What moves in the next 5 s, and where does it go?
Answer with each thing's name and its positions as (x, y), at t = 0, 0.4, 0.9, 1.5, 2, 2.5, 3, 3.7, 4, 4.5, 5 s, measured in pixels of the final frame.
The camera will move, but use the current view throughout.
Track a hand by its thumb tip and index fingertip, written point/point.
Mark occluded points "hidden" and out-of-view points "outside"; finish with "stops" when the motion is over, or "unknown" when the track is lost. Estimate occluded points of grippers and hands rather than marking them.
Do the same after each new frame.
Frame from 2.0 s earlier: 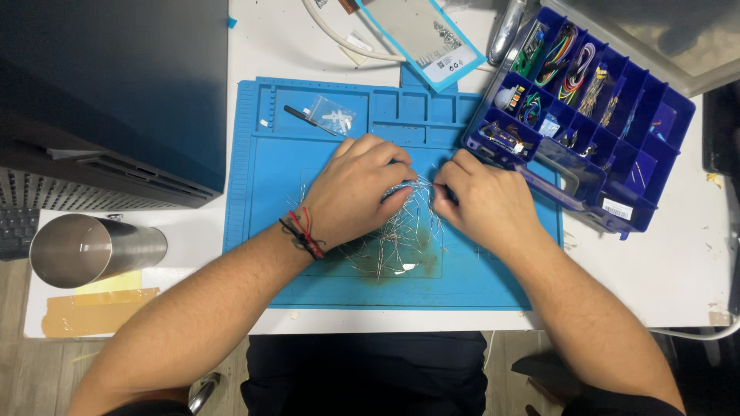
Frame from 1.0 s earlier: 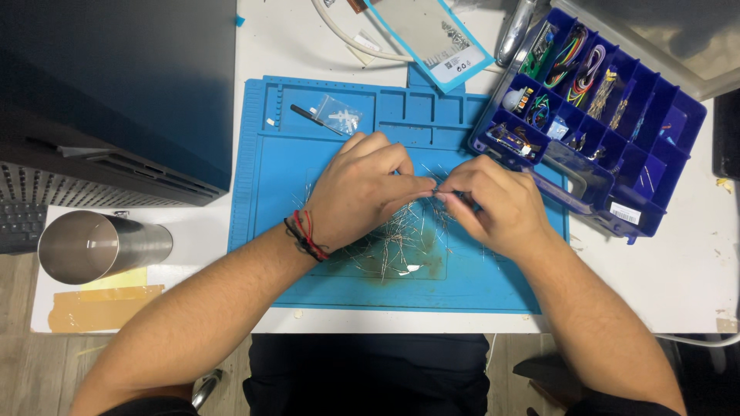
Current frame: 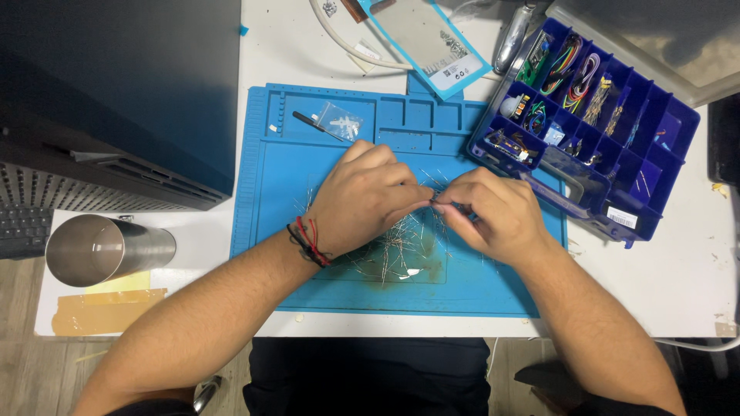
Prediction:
left hand: (428, 201)/(429, 197) (427, 208)/(428, 199) (427, 203)/(431, 174) (430, 201)/(427, 187) (427, 201)/(423, 188) (394, 191)/(404, 187) (405, 194)/(409, 189) (424, 201)/(424, 197) (425, 205)/(422, 204) (419, 203)/(418, 204) (427, 197)/(430, 200)
right hand: (436, 199)/(439, 201) (438, 199)/(437, 202) (470, 189)/(471, 190) (670, 95)/(683, 85) (682, 99)/(681, 71) (432, 206)/(427, 197) (430, 198)/(436, 196) (434, 204)/(439, 200) (434, 204)/(436, 204) (436, 196)/(437, 203) (473, 186)/(478, 176)

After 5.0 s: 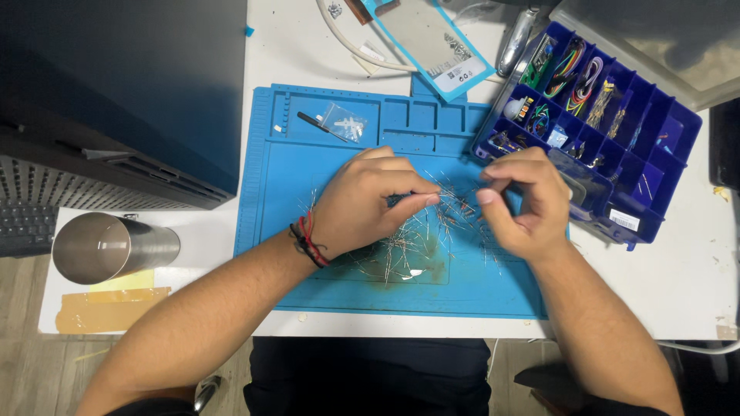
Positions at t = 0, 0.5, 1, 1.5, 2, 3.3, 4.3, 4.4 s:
small resistor with wire leads: (439, 194) (442, 199) (444, 199) (440, 192) (440, 193) (448, 202) (450, 207) (450, 208)
left hand: (432, 196)/(436, 199) (435, 202)/(439, 204) (434, 204)/(441, 203) (428, 197)/(434, 197) (427, 198)/(431, 200) (446, 208)/(444, 196) (443, 209)/(445, 210) (443, 209)/(447, 212)
right hand: (479, 185)/(483, 175) (443, 201)/(446, 196) (445, 196)/(445, 196) (443, 196)/(445, 191) (442, 193)/(442, 189) (441, 202)/(453, 201) (445, 205)/(457, 206) (445, 207)/(458, 208)

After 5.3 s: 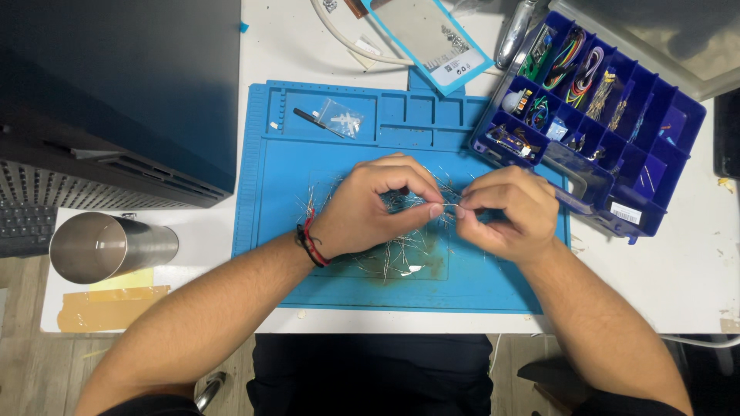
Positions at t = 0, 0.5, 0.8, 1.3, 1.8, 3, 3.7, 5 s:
left hand: (440, 208)/(441, 205) (441, 212)/(442, 207) (438, 210)/(443, 208) (435, 210)/(441, 211) (433, 209)/(440, 209) (433, 205)/(439, 204) (430, 200)/(430, 203) (281, 361)/(282, 352)
right hand: (450, 202)/(462, 204) (449, 207)/(457, 207) (444, 200)/(450, 201) (440, 203)/(447, 200) (441, 202)/(446, 196) (447, 196)/(453, 195) (663, 98)/(670, 96) (587, 267)/(575, 248)

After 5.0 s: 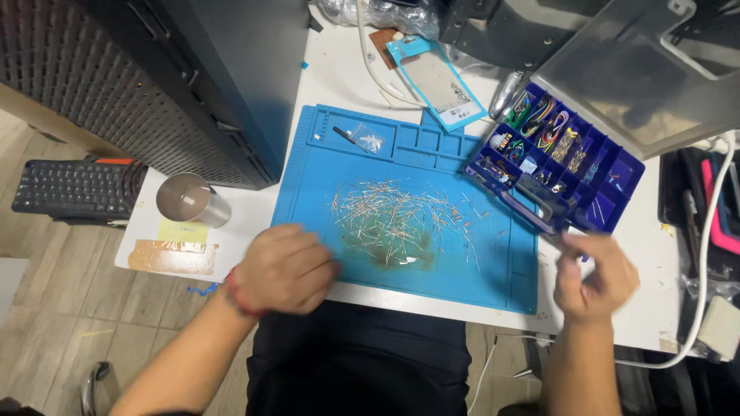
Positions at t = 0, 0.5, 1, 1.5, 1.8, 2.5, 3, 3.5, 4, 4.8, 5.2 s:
left hand: (332, 272)/(329, 272) (262, 313)/(247, 332) (400, 207)/(397, 205) (424, 162)/(438, 161) (433, 172)/(438, 167) (435, 160)/(451, 144) (445, 175)/(454, 170) stops
right hand: (569, 257)/(562, 244) (602, 347)/(581, 343) (445, 209)/(446, 197) (435, 175)/(438, 173) (444, 174)/(445, 171) (445, 177)/(455, 175) (453, 175)/(456, 171) (442, 187)/(452, 174) (448, 185)/(454, 179) stops

